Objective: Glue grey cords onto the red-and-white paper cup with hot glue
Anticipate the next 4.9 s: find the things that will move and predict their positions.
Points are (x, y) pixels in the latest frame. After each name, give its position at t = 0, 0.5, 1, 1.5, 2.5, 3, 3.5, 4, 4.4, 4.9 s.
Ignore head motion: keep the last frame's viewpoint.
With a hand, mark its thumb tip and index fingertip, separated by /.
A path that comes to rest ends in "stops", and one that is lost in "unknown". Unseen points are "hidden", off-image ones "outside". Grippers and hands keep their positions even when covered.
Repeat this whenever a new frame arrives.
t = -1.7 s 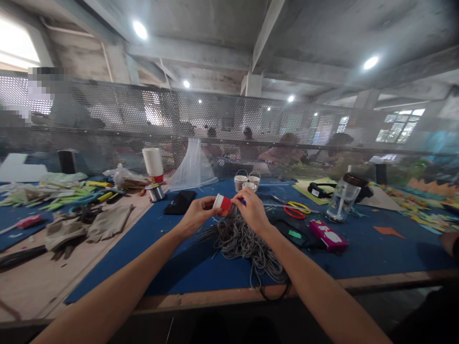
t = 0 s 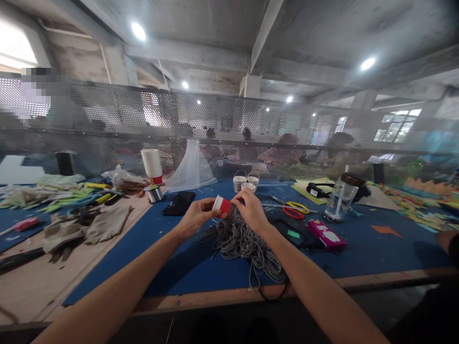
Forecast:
red-and-white paper cup: (222, 204) (222, 202) (220, 200) (216, 203) (216, 199) (214, 197) stops
blue hot glue gun: (239, 204) (239, 204) (239, 204) (239, 204) (239, 204) (239, 204) (239, 204) (244, 206) (243, 193) (238, 187)
grey cord: (232, 212) (233, 209) (230, 203) (226, 205) (226, 204) (223, 196) (220, 195) stops
left hand: (223, 212)/(225, 203) (220, 208)/(222, 199) (215, 201)/(218, 197) (213, 200)/(216, 200) (215, 201)/(216, 197) (213, 199)/(214, 194) stops
right hand: (234, 199)/(234, 203) (237, 195)/(234, 195) (225, 209)/(230, 193) (225, 213)/(226, 192) (231, 206)/(231, 206) (233, 208)/(233, 206) (250, 199)/(251, 201) (249, 208)/(254, 212) (251, 197)/(250, 204) (245, 191)/(244, 194)

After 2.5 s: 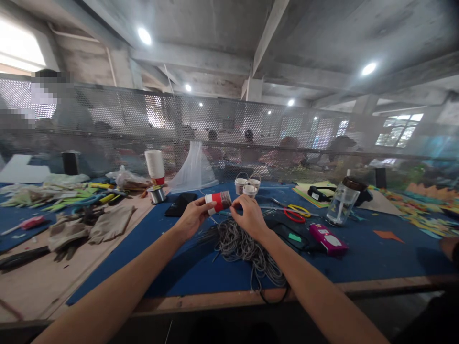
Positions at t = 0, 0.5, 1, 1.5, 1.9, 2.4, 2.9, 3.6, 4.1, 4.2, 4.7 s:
red-and-white paper cup: (218, 201) (216, 199) (214, 199) (215, 199) (214, 199) (213, 199) (213, 200) (210, 197) stops
blue hot glue gun: (241, 207) (241, 207) (241, 207) (247, 208) (247, 195) (244, 189) (242, 192) (237, 198) stops
grey cord: (228, 206) (225, 198) (222, 197) (223, 197) (222, 197) (221, 198) (221, 199) (217, 198) hidden hidden hidden
right hand: (233, 208)/(233, 208) (235, 210)/(234, 208) (252, 202)/(253, 203) (250, 210)/(256, 214) (252, 199)/(251, 207) (247, 193)/(245, 197) (238, 199)/(241, 193) (232, 203)/(232, 204) (230, 205)/(231, 199) stops

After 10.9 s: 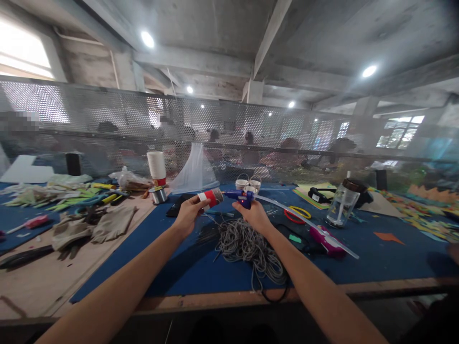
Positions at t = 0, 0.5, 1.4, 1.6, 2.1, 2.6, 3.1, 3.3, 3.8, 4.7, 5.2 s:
red-and-white paper cup: (211, 198) (210, 198) (216, 200) (216, 198) (220, 201) (223, 207) (223, 208) (224, 209) stops
blue hot glue gun: (242, 197) (246, 195) (244, 206) stops
grey cord: (219, 196) (218, 196) (225, 198) (225, 198) (231, 204) (234, 213) (234, 214) stops
left hand: (211, 200)/(211, 196) (211, 201)/(210, 197) (216, 202)/(216, 197) (216, 202)/(217, 196) (221, 207)/(222, 200) (224, 212)/(227, 206) (225, 213)/(228, 209) (226, 214)/(228, 209) stops
right hand: (235, 203)/(238, 207) (244, 201)/(245, 207) (245, 205)/(246, 204) (230, 210)/(229, 207) (234, 203)/(233, 205) stops

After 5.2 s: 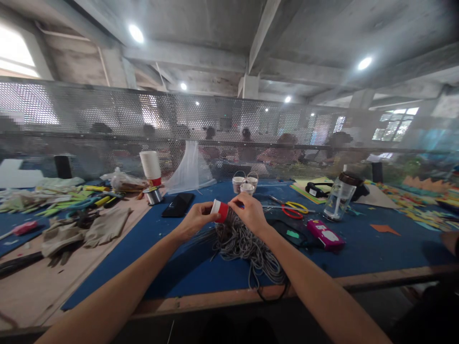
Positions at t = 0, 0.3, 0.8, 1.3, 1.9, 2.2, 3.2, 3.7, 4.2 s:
red-and-white paper cup: (220, 210) (221, 211) (221, 212) (221, 205) (221, 203) (220, 202) (220, 201) (220, 202) (222, 199)
grey cord: (231, 215) (231, 216) (231, 216) (229, 207) (230, 202) stops
left hand: (223, 215)/(227, 210) (223, 216)/(227, 210) (223, 217)/(227, 211) (219, 210)/(221, 204) (208, 199)/(210, 200) (209, 201)/(209, 201) (212, 205)/(209, 204) (210, 201)/(210, 206) (211, 208)/(212, 214)
right hand: (230, 203)/(231, 205) (230, 204)/(231, 206) (231, 203)/(231, 205) (232, 198)/(229, 196) (225, 208)/(230, 192) stops

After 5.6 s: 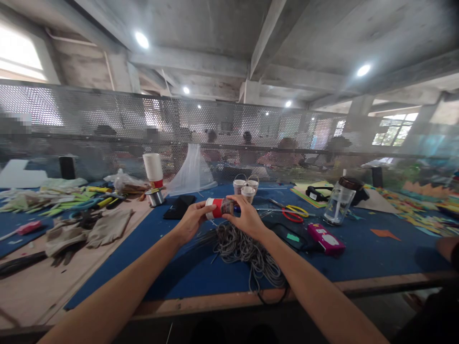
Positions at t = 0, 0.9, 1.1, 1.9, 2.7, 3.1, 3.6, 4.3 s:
blue hot glue gun: (240, 207) (240, 207) (240, 207) hidden (243, 209) (245, 203) (245, 192) (243, 189)
grey cord: (227, 207) (226, 205) (227, 204) (225, 204) (222, 201) stops
left hand: (217, 205)/(219, 206) (216, 204)/(218, 203) (216, 204)/(219, 202) (215, 205)/(219, 202) (212, 203)/(214, 199) stops
right hand: (224, 216)/(227, 197) (231, 206)/(229, 206) (231, 205)/(232, 201) (227, 212)/(228, 196) (247, 212)/(253, 214) (248, 208)/(252, 216) (246, 196)/(245, 199) (240, 197)/(238, 197)

